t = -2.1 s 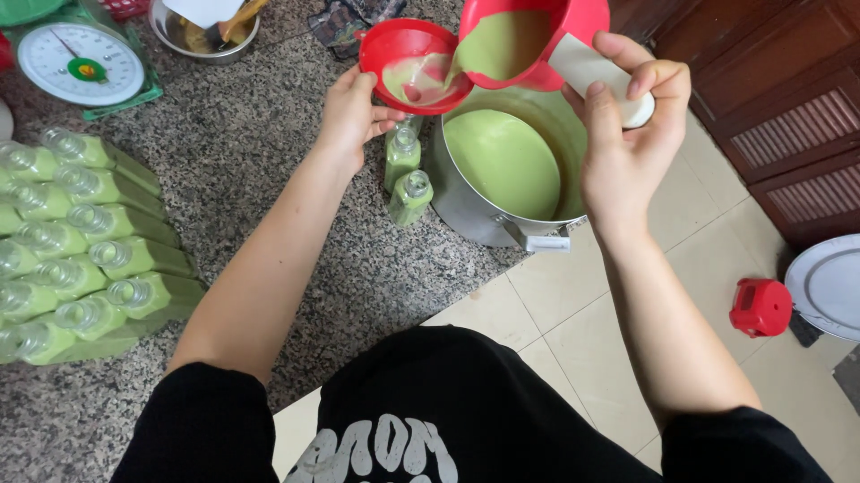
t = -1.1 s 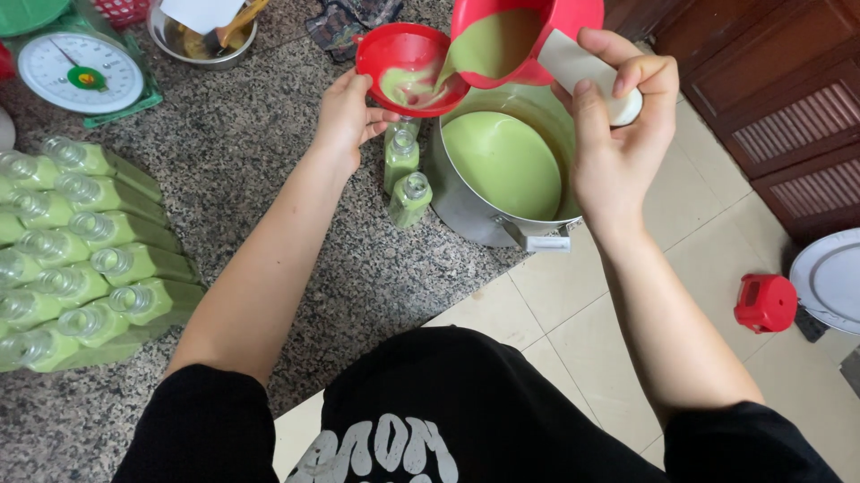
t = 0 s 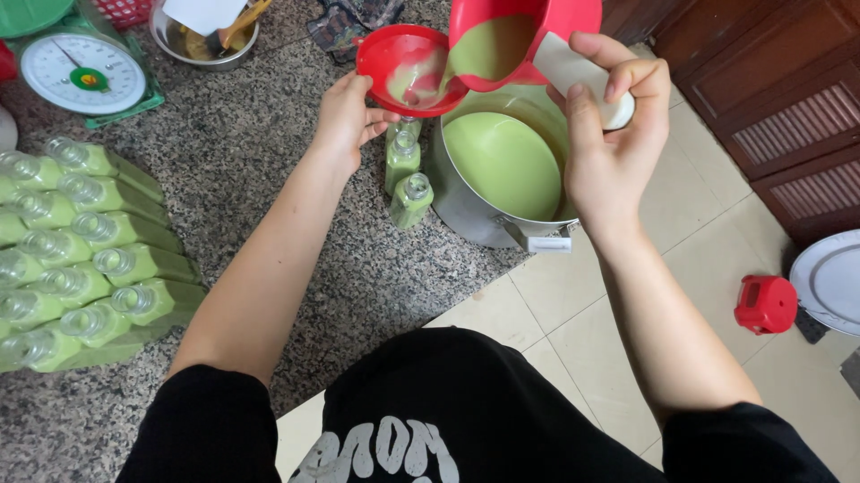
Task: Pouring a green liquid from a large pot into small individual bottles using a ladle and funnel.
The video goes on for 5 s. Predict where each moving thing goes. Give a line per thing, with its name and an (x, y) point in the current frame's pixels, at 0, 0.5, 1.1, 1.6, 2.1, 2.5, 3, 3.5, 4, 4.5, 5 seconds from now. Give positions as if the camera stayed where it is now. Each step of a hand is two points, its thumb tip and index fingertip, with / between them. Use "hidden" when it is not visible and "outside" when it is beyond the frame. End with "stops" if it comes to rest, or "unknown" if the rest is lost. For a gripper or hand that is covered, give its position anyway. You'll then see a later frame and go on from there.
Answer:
red plastic funnel: (410, 71) (408, 71) (409, 71) (409, 70) (408, 71) (408, 70) (408, 70) (413, 62) (410, 60) (404, 45) (400, 46)
red ladle with white handle: (521, 43) (517, 45) (519, 42) (519, 39) (515, 39) (516, 38) (514, 38) (560, 63) (564, 114) (567, 137) (570, 140)
left hand: (366, 76)/(377, 70) (364, 79)/(376, 74) (365, 79)/(378, 74) (365, 78)/(380, 75) (365, 80)/(382, 76) (366, 77)/(382, 75) (366, 78)/(382, 75) (362, 75)/(379, 66) (356, 74)/(369, 70) (346, 66)/(359, 62) (339, 70)/(352, 70)
right hand: (578, 87)/(607, 95) (571, 88)/(601, 96) (568, 86)/(598, 96) (566, 85)/(594, 100) (561, 89)/(590, 103) (560, 88)/(589, 102) (567, 86)/(597, 96) (676, 120)/(703, 122) (666, 163)/(692, 162) (659, 180)/(684, 179) (658, 183)/(681, 183)

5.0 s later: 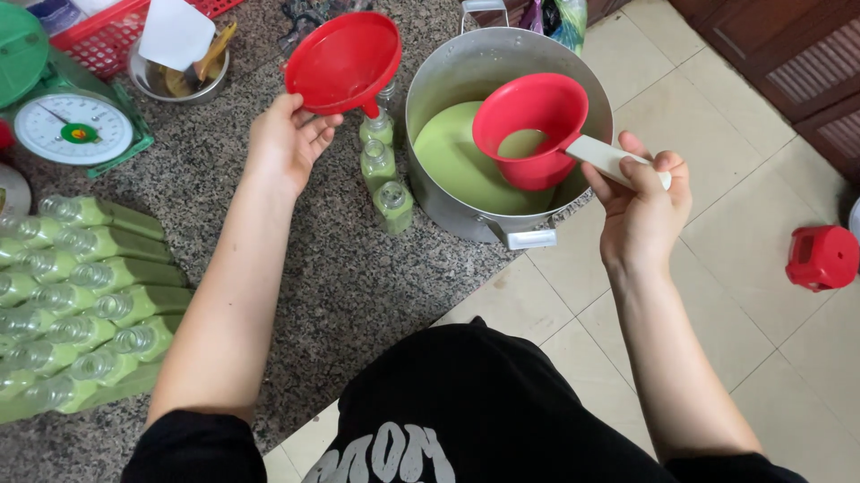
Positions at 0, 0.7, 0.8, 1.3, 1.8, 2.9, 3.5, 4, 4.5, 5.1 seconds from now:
red plastic funnel: (344, 64) (359, 28) (362, 33) (381, 52) (372, 57) (386, 53) stops
red ladle with white handle: (532, 130) (537, 131) (540, 125) (509, 7) outside (549, 98) (725, 147) (672, 222) (627, 244) (623, 232)
large aluminum pot: (505, 137) (505, 137) (505, 137) (505, 137) (505, 137) (505, 137) (469, 131) (514, 136) (561, 99) (571, 75)
left hand: (296, 97)/(311, 94) (313, 59)/(330, 57) (316, 63)/(332, 62) (344, 74)/(351, 62) (350, 74)/(359, 63) (468, 206)/(471, 220) (479, 213)/(489, 211) (489, 227)/(503, 221) (509, 197)/(467, 129) (517, 177)/(469, 101)
right hand: (632, 163)/(657, 160) (634, 167)/(658, 167) (638, 164)/(662, 161) (563, 82)/(594, 87) (455, 124)/(465, 127) (656, 206)/(652, 199) (706, 315)/(689, 240) (638, 307)/(634, 295) (627, 320)/(611, 302) (623, 309)/(607, 305)

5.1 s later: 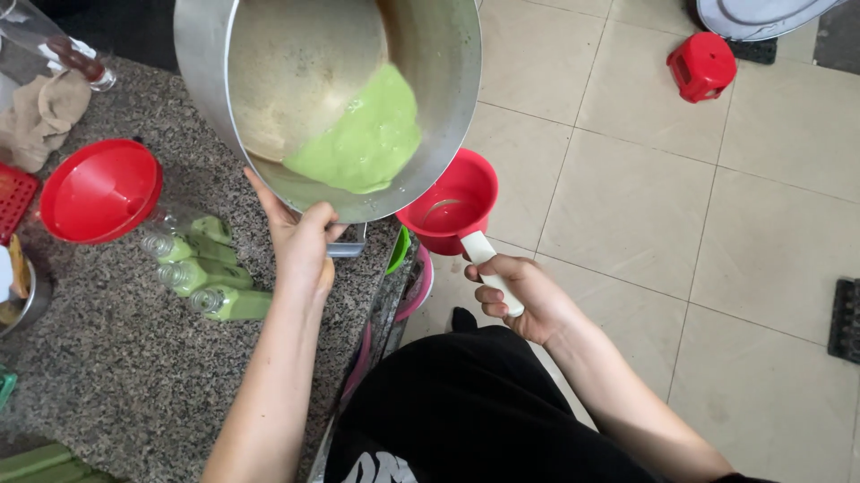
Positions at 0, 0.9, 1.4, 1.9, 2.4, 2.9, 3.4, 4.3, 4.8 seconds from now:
red ladle with white handle: (449, 203) (448, 193) (441, 190) (432, 189) (421, 188) (417, 183) (410, 181) (434, 183) (556, 151)
large aluminum pot: (332, 91) (333, 93) (317, 86) (299, 81) (273, 78) (258, 75) (255, 72) (285, 80) (340, 129)
left hand: (328, 211)/(248, 170) (335, 217)/(248, 164) (327, 217)/(229, 161) (319, 213)/(211, 156) (300, 211)/(187, 163) (292, 206)/(171, 163) (291, 204)/(172, 164) (288, 196)/(190, 146) (340, 215)/(344, 204)
right hand: (485, 270)/(474, 272) (473, 263)/(467, 258) (468, 263)/(456, 252) (465, 263)/(456, 251) (458, 265)/(448, 249) (454, 263)/(444, 249) (444, 263)/(436, 249) (465, 264)/(456, 246) (566, 250)/(558, 223)

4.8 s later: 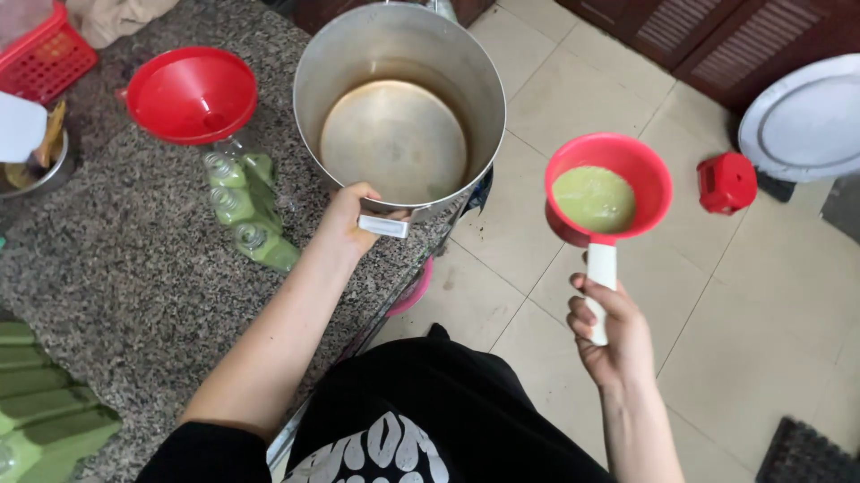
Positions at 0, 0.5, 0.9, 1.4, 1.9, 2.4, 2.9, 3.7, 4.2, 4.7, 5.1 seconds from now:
red ladle with white handle: (607, 192) (541, 73) (399, 21) (285, 2) (256, 20) (252, 13) (250, 14) (238, 10) (233, 10) stops
large aluminum pot: (399, 113) (388, 128) stops
left hand: (373, 194)/(377, 185) (374, 186)/(390, 183) (305, 221)/(312, 205) (258, 287)/(202, 239) (259, 299)/(213, 246) stops
right hand: (591, 287)/(588, 260) (575, 215)/(550, 172) (468, 143)/(454, 123) (353, 92)/(345, 75) (321, 99)/(315, 84) (316, 99)/(308, 76) (317, 101)/(307, 77) (312, 98)/(298, 69) (307, 100)/(296, 71) (299, 97)/(285, 64) (301, 98)/(290, 65)

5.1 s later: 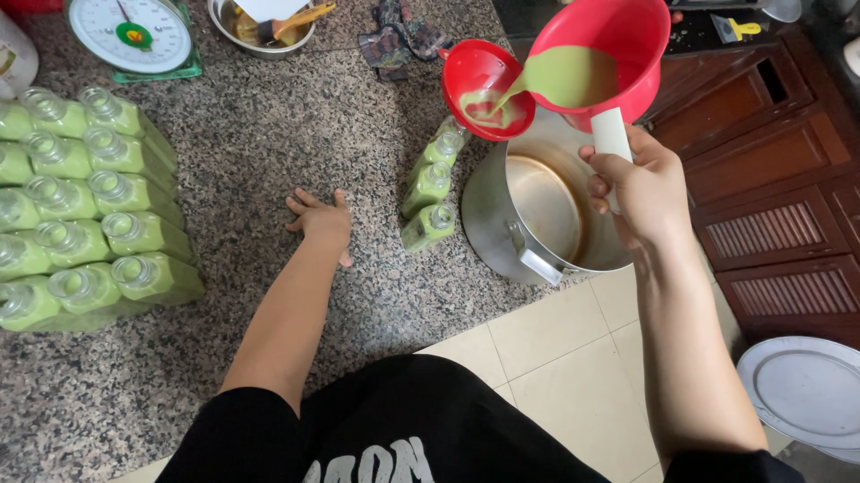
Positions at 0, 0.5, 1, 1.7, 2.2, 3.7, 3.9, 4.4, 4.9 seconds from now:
red ladle with white handle: (597, 63) (593, 59) (590, 57) (578, 60) (573, 60) (570, 58) (571, 58) (570, 58) (578, 60)
right hand: (595, 160)/(594, 128) (595, 159)/(590, 128) (591, 156)/(589, 125) (582, 159)/(579, 128) (579, 162)/(574, 125) (577, 162)/(571, 120) (578, 161)/(573, 118) (578, 162)/(573, 118) (590, 157)/(584, 122)

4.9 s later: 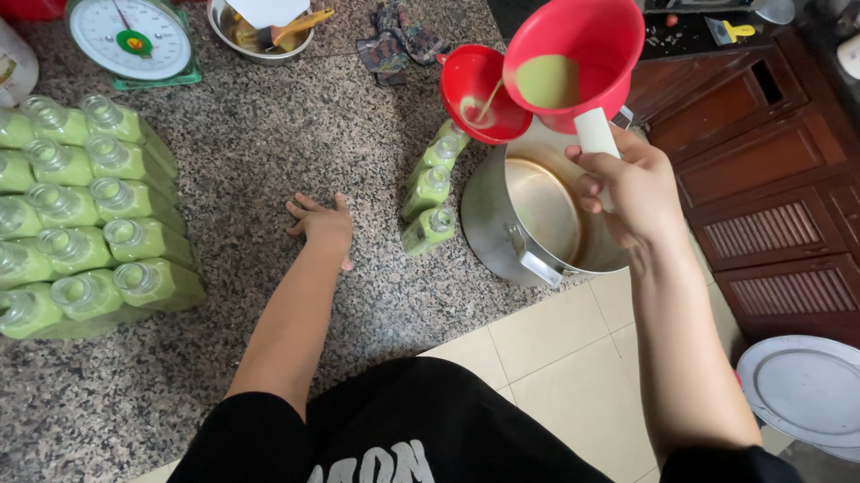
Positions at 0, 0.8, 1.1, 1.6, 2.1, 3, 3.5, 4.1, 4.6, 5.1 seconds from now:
red plastic funnel: (485, 95) (485, 95) (491, 85) (492, 69) (487, 70) (473, 91) (472, 102) stops
red ladle with white handle: (574, 63) (601, 186) (597, 207) (597, 211) (600, 210) (620, 169) (610, 98) (595, 97) stops
left hand: (348, 268)/(335, 193) (431, 122)/(449, 88) (452, 107)/(456, 107) (458, 101)/(460, 97) (453, 102)/(458, 96) (437, 124)/(442, 116) (435, 131)/(441, 128) stops
right hand: (587, 158)/(580, 124) (595, 272)/(592, 251) (594, 291)/(588, 267) (593, 291)/(587, 263) (591, 290)/(589, 263) (610, 264)/(602, 229) (593, 196)/(603, 135) (571, 186)/(591, 130) stops

